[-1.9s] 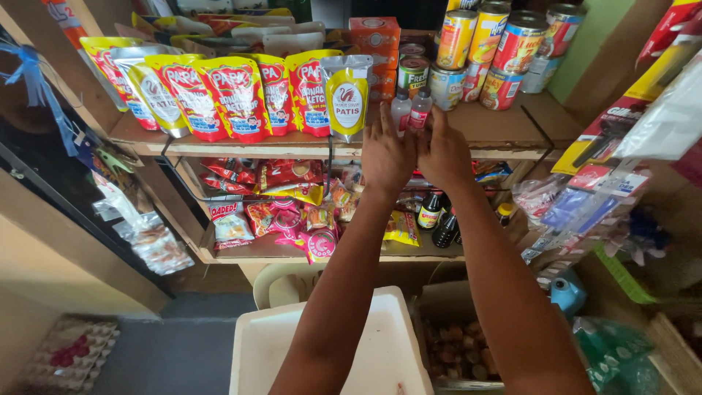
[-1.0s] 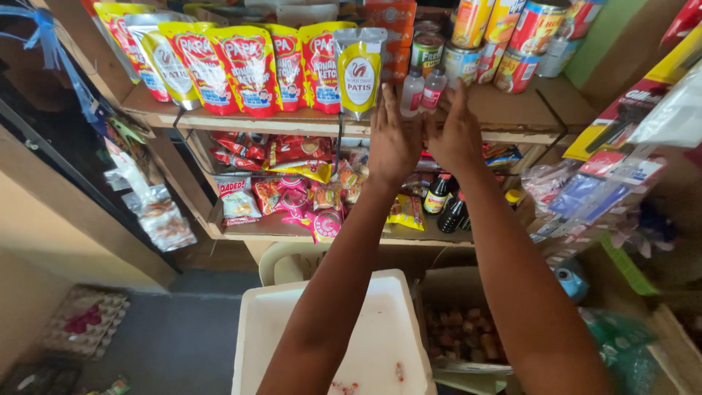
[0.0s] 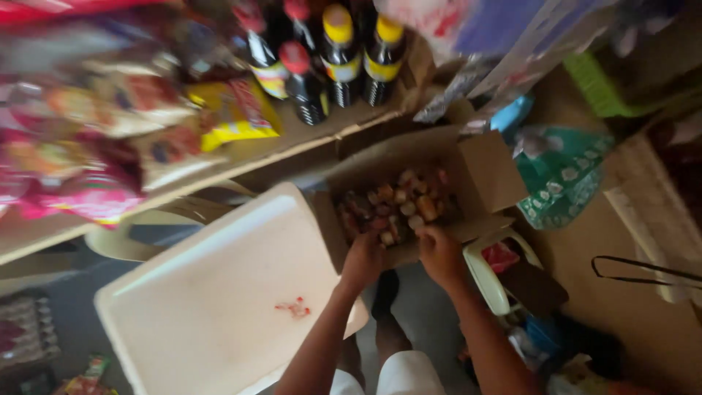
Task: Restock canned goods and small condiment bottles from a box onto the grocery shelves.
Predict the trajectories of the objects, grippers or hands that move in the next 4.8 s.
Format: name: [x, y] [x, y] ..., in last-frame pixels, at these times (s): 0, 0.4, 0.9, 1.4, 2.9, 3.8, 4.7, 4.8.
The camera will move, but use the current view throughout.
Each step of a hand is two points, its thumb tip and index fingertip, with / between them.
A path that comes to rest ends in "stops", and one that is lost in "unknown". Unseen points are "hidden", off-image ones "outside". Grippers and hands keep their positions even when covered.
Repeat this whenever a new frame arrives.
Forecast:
small clear bottle with black cap and pink label: hidden hidden hidden hidden [412, 234] outside hidden hidden
left hand: [381, 245]/[377, 232] [389, 241]/[386, 225] [387, 232]/[389, 222] [401, 225]/[396, 206] [412, 247]/[405, 222] unknown
right hand: [420, 236]/[419, 229] [405, 219]/[406, 212] [421, 212]/[429, 205] [406, 209]/[408, 193] [428, 230]/[426, 220] outside unknown

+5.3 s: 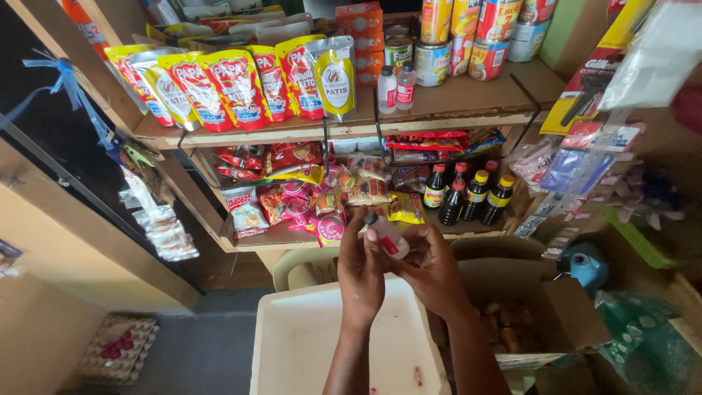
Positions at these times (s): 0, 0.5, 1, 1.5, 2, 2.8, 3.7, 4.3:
small clear bottle with black cap and pink label: [386, 91] [386, 91] [386, 91] [378, 86] [377, 87] [377, 76] [379, 68] [379, 68]
small clear bottle with black cap and pink label: [405, 88] [405, 88] [405, 88] [405, 88] [401, 84] [391, 85] [376, 91] [377, 93]
small clear bottle with black cap and pink label: [386, 236] [423, 216] [446, 92] [415, 77] [419, 76] [405, 80] [397, 83] [397, 85]
left hand: [372, 233]/[369, 212] [434, 222]/[420, 202] [406, 107]/[365, 79] [385, 107]/[362, 68] [381, 104]/[369, 72] [401, 96]/[364, 69] [390, 101]/[361, 70] [391, 105]/[365, 74]
right hand: [389, 259]/[401, 237] [418, 232]/[424, 209] [438, 105]/[456, 80] [408, 101]/[419, 64] [401, 102]/[420, 62] [406, 111]/[416, 73] [403, 108]/[409, 84] [403, 107]/[407, 89]

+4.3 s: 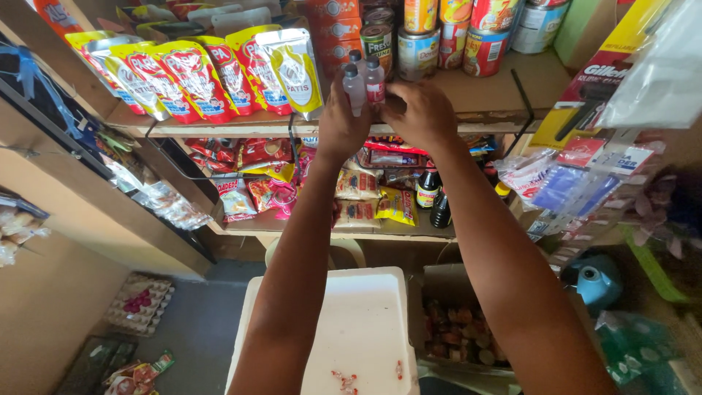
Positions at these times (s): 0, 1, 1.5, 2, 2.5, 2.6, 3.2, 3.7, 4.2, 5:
small clear bottle with black cap and pink label: [354, 90] [340, 68] stops
small clear bottle with black cap and pink label: [374, 83] hidden hidden hidden hidden hidden hidden hidden hidden [361, 59]
small white tub with yellow lid: hidden hidden hidden [462, 354] [462, 354] [462, 354] [463, 358] [455, 330] [431, 287] [361, 208]
left hand: [369, 104]/[340, 68] [403, 234]/[384, 206] [442, 314]/[433, 299] [451, 335]/[446, 327] [450, 349]/[442, 348] [450, 351]/[443, 352] [459, 360]/[454, 359] [459, 334]/[454, 326] [430, 289]/[423, 277] [346, 222]/[346, 195]
right hand: [379, 109]/[386, 88] [432, 163]/[440, 150] [480, 341]/[484, 331] [474, 369]/[484, 361] [469, 356]/[468, 354] [466, 359]/[466, 355] [465, 364]/[459, 348] [459, 342]/[459, 332] [436, 307]/[440, 293] [384, 232]/[389, 209]

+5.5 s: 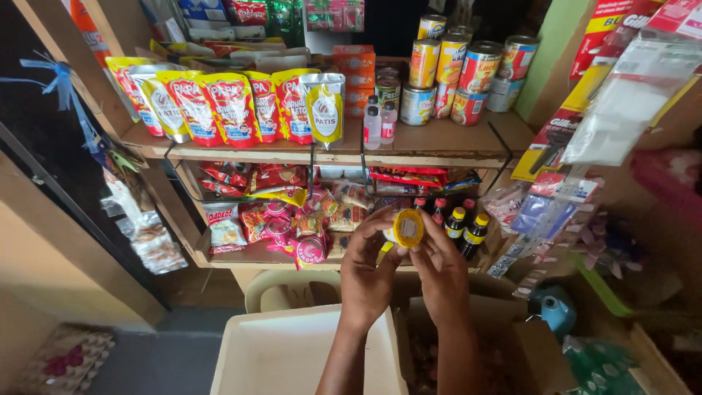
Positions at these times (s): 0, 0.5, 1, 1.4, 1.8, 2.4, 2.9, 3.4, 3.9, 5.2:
small white tub with yellow lid: [405, 229] [425, 214] [438, 214] [441, 219] [451, 220] [427, 133] [409, 133] stops
left hand: [406, 249]/[394, 222] [428, 228]/[409, 196] [426, 218]/[426, 218] [421, 222]/[430, 227] [448, 231]/[438, 210] [426, 146]/[408, 128] [402, 142]/[369, 124] [380, 144]/[360, 124] [410, 198]/[382, 175] [449, 369]/[442, 364]
right hand: [413, 245]/[422, 213] [443, 232]/[446, 198] [450, 227]/[442, 203] [456, 233]/[453, 206] [454, 240]/[466, 217] [421, 149]/[439, 115] [397, 144]/[421, 115] [398, 145]/[425, 116] [436, 187]/[445, 174] [449, 351]/[450, 352]

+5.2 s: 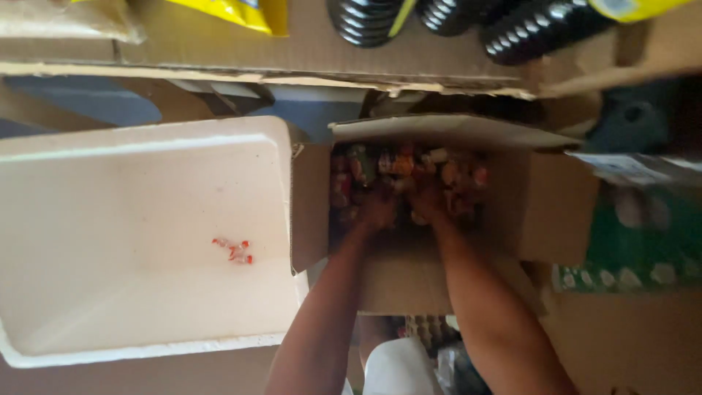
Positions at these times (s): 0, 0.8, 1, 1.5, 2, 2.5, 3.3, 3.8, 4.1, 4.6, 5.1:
small white tub with yellow lid: hidden [370, 235] [303, 332] hidden hidden hidden hidden hidden hidden hidden hidden
left hand: [395, 200]/[389, 186] [354, 222]/[365, 225] [257, 384]/[291, 332] unknown
right hand: [397, 187]/[401, 183] [360, 260]/[377, 219] [312, 335]/[334, 262] unknown

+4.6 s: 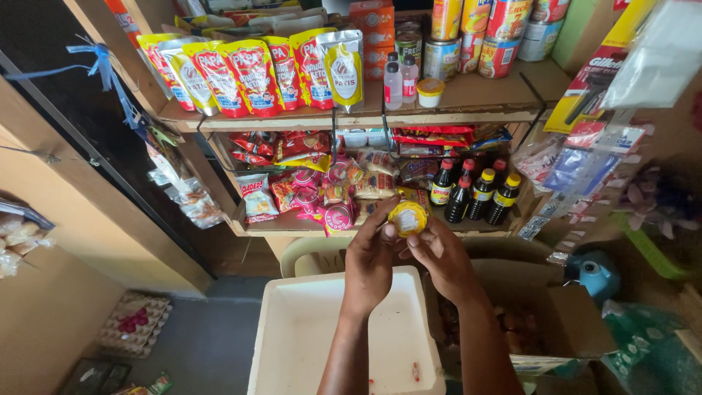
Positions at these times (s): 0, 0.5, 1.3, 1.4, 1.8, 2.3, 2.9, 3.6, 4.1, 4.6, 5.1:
small white tub with yellow lid: [407, 219] [404, 217] [435, 181] [444, 150] [436, 72] [432, 70] [428, 73] hidden hidden hidden hidden
left hand: [393, 227]/[397, 202] [392, 227]/[389, 201] [449, 193]/[420, 157] [459, 161]/[429, 129] [439, 86]/[427, 77] [439, 94]/[422, 81] [444, 108]/[416, 86] [450, 273]/[439, 259] [460, 305]/[454, 299] [455, 323]/[450, 321] [457, 339]/[454, 340]
right hand: [412, 236]/[404, 220] [419, 234]/[408, 230] [435, 204]/[441, 165] [442, 174]/[458, 132] [431, 85]/[456, 48] [426, 89]/[446, 59] [424, 95]/[438, 72] [480, 267]/[476, 264] [493, 310]/[497, 304] [476, 313]/[472, 308] [464, 320]/[460, 313]

